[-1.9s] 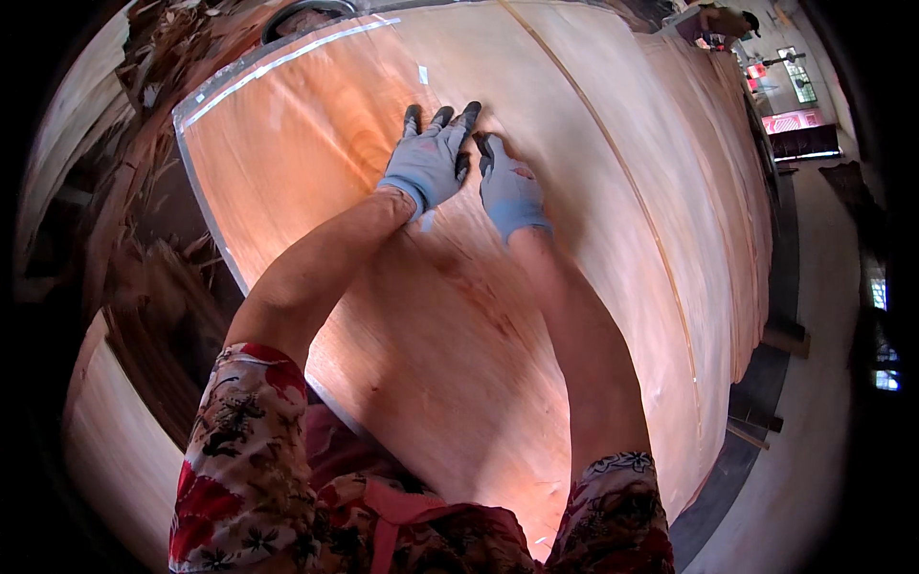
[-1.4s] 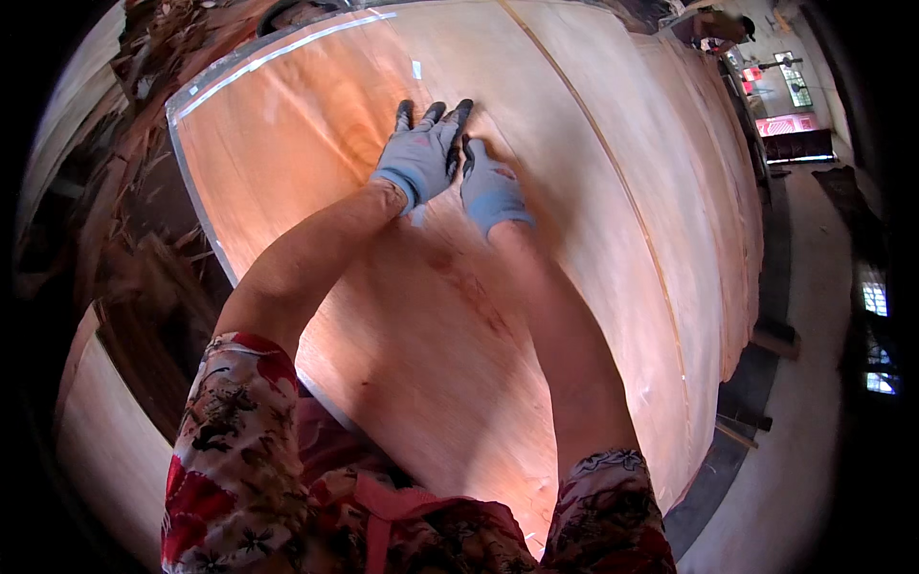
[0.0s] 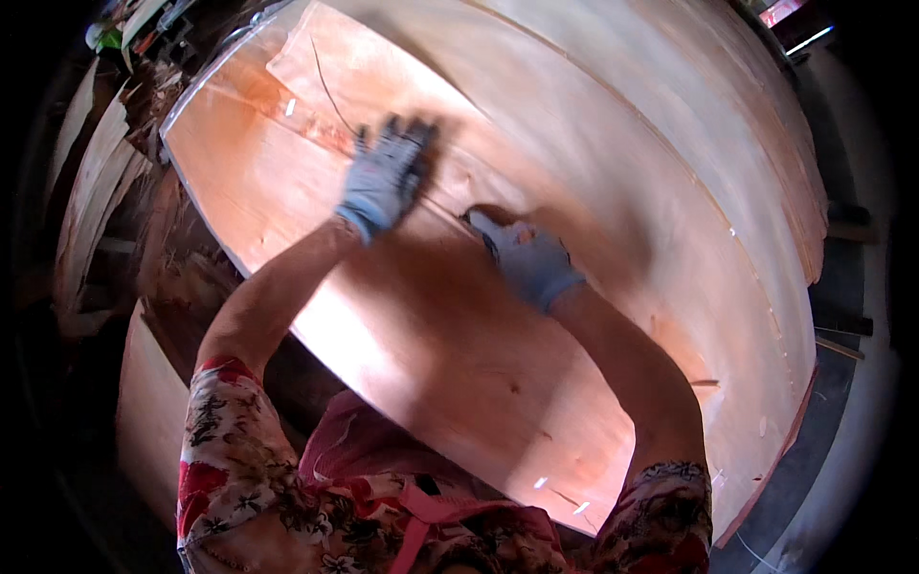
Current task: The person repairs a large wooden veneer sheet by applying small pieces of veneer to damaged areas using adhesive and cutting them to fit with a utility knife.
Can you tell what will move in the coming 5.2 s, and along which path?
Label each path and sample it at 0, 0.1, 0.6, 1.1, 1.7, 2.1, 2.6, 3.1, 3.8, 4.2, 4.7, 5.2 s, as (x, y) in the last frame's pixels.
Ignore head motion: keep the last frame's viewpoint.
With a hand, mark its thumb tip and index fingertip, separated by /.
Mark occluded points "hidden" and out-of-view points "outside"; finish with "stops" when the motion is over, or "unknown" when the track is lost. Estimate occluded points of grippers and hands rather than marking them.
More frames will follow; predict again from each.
black utility knife: (475, 225) (477, 228) (550, 280) (589, 324) (649, 380) (666, 394) (695, 411) (630, 458) (638, 339) stops
long tapered veneer strip: hidden hidden hidden hidden hidden hidden hidden (648, 438) (648, 438) (648, 438) (626, 408) (363, 331)
left hand: (421, 168)/(427, 128) (444, 190)/(449, 150) (523, 247)/(532, 208) (569, 291)/(587, 254) (569, 294)/(587, 264) (562, 292)/(583, 263) (566, 294)/(584, 263) (584, 301)/(595, 266) unknown
right hand: (502, 241)/(473, 214) (510, 251)/(484, 225) (571, 297)/(551, 270) (611, 343)/(592, 321) (655, 393)/(649, 374) (674, 407)/(668, 389) (685, 423)/(698, 394) (631, 459)/(629, 449) (679, 351)/(670, 351) (650, 340)/(644, 333) (649, 377)/(655, 362) (652, 373)/(658, 356)

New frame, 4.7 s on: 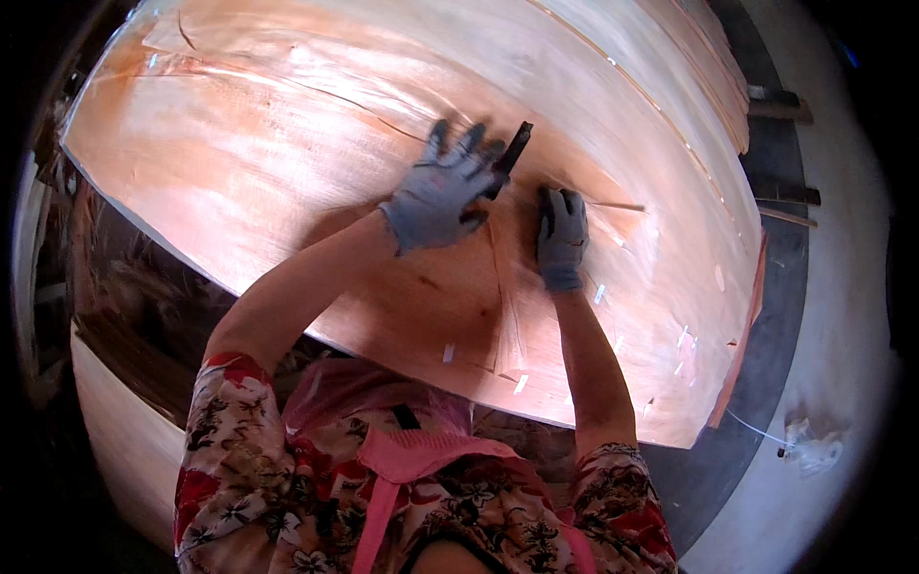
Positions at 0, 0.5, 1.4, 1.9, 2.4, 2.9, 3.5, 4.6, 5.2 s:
long tapered veneer strip: (481, 197) (196, 194) (198, 146) stops
white tape strip: hidden hidden (307, 412) (300, 421) (273, 388) (284, 395) (288, 411) (300, 392) (394, 380)
left hand: (481, 199)/(501, 159) (173, 250)/(168, 222) (307, 367)/(309, 370) (309, 387)/(308, 388) (275, 352)/(278, 345) (283, 384)/(283, 371) (290, 393)/(290, 376) (294, 371)/(287, 343) (300, 350)/(309, 295)
right hand: (548, 211)/(549, 192) (551, 208)/(552, 188) (556, 202)/(561, 181) (556, 199)/(554, 178) (432, 292)/(416, 274) (308, 347)/(309, 350) (301, 349)/(303, 350) (311, 352)/(308, 340) (435, 380)/(432, 364)

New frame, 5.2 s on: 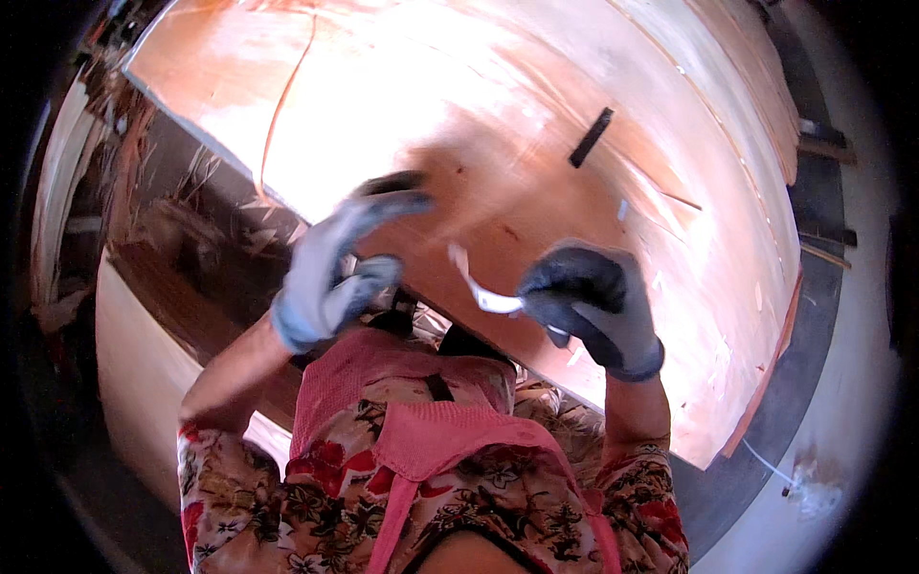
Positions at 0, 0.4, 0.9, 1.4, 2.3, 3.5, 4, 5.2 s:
long tapered veneer strip: (287, 89) (287, 89) (287, 89) (287, 89) (287, 89) (287, 89) (271, 23) outside
white tape strip: (488, 298) (575, 250) (580, 188) (576, 196) (464, 80) (331, 99) (200, 76) outside
left hand: (391, 257)/(406, 210) (556, 262)/(558, 267) (566, 197)/(562, 206) (570, 197)/(561, 209) (456, 83)/(460, 84) (325, 95)/(336, 100) (199, 65)/(213, 57) outside/(277, 2)
right hand: (533, 301)/(529, 287) (625, 228)/(621, 234) (607, 174)/(614, 173) (606, 215)/(597, 184) (495, 99)/(487, 62) (479, 96)/(471, 70) (278, 57)/(284, 51) (296, 6)/outside

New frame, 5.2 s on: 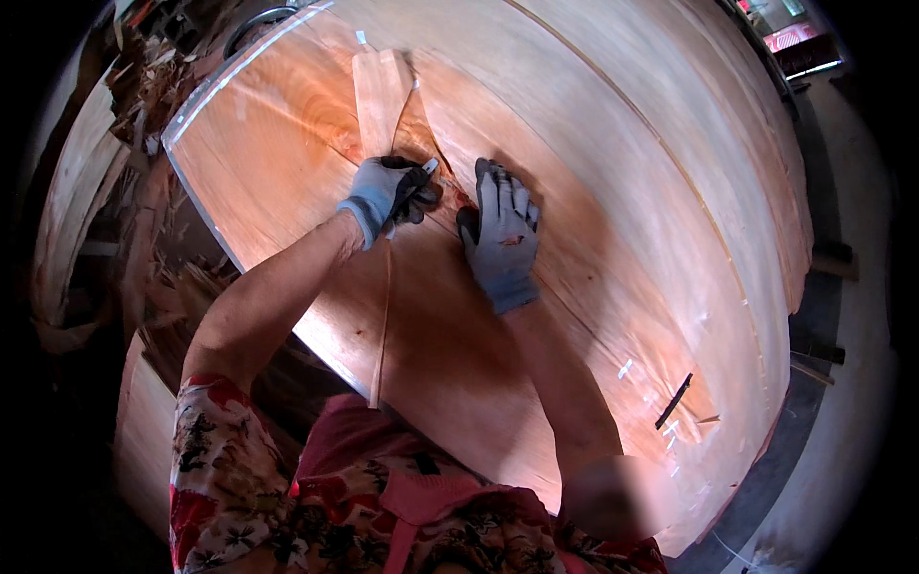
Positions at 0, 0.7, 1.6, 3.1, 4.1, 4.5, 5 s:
black utility knife: (673, 400) (673, 400) (673, 400) (673, 400) (674, 374) (696, 367) (482, 91)
long tapered veneer strip: (389, 244) (389, 244) (389, 244) (420, 209) (382, 209) stops
white tape strip: (425, 171) (436, 188) (373, 163) (392, 105) (403, 54) (406, 42) (413, 44)
left hand: (438, 158)/(433, 179) (433, 187)/(431, 196) (361, 171)/(365, 177) (407, 175)/(401, 113) (390, 82)/(384, 38) (416, 94)/(400, 35) (432, 101)/(408, 37)
right hand: (466, 211)/(484, 167) (469, 209)/(474, 166) (453, 214)/(437, 183) (508, 282)/(502, 242) (673, 385)/(675, 381) (695, 368)/(684, 359) (499, 106)/(491, 89)

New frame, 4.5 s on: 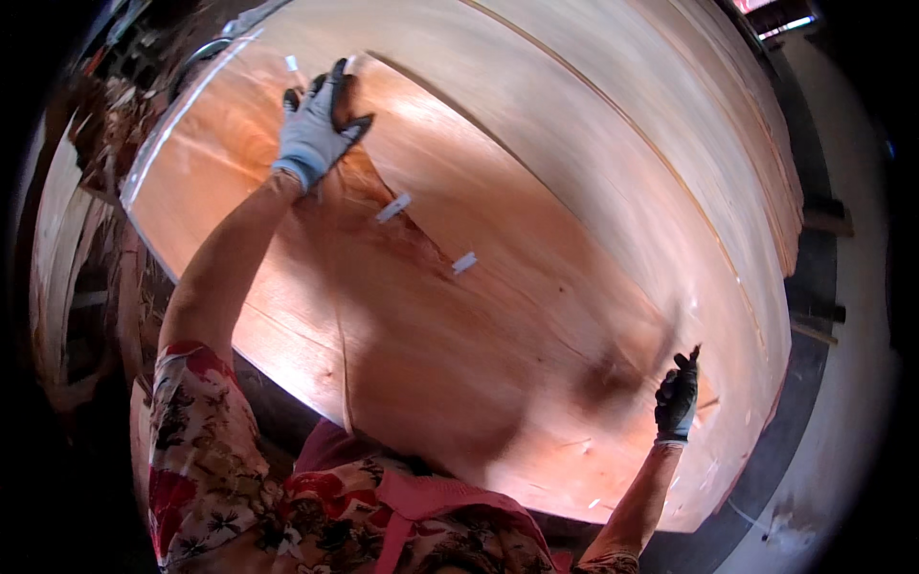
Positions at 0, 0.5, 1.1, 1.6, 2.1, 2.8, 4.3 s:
black utility knife: (689, 366) (419, 105) (383, 98) (552, 182) (656, 236) (647, 230) (647, 230)
white tape strip: (350, 65) (358, 66) (369, 65) (344, 62) (320, 60) (350, 114) (372, 99)
left hand: (368, 116)/(343, 59) (383, 122)/(349, 61) (386, 121)/(359, 62) (378, 119)/(356, 62) (346, 108)/(312, 58) (263, 116)/(244, 88) (356, 102)/(359, 120)
right hand: (689, 366)/(677, 357) (449, 119)/(440, 102) (428, 98)/(393, 92) (577, 197)/(551, 172) (657, 256)/(661, 223) (481, 137)/(490, 117) (392, 130)/(370, 110)

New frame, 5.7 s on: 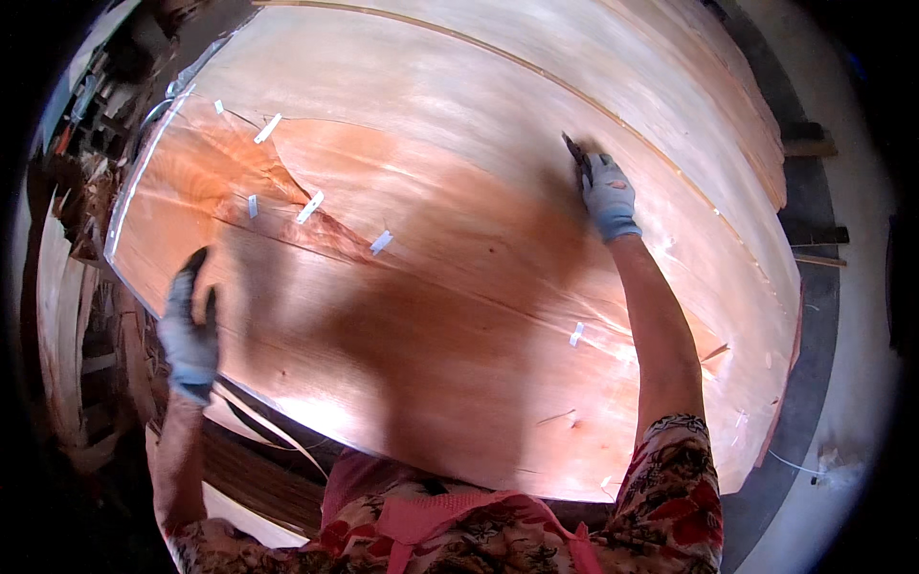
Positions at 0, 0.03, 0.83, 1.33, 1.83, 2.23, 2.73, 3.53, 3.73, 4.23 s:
black utility knife: (577, 155) (578, 156) (467, 160) (432, 152) (546, 224) (660, 298) (720, 343) (719, 350) (719, 358) (718, 380)
left hand: (214, 292)/(208, 252) (250, 287)/(243, 243) (444, 194)/(411, 151) (452, 189)/(413, 150) (448, 191)/(408, 152) (630, 308)/(634, 265) (691, 348)/(690, 322) stops
right hand: (582, 172)/(588, 160) (581, 171)/(587, 159) (468, 159)/(465, 149) (455, 144)/(436, 132) (554, 204)/(532, 187) (653, 274)/(637, 259) (706, 320)/(694, 307) (707, 327)/(697, 312) (705, 337)/(696, 321) (705, 366)/(699, 348)

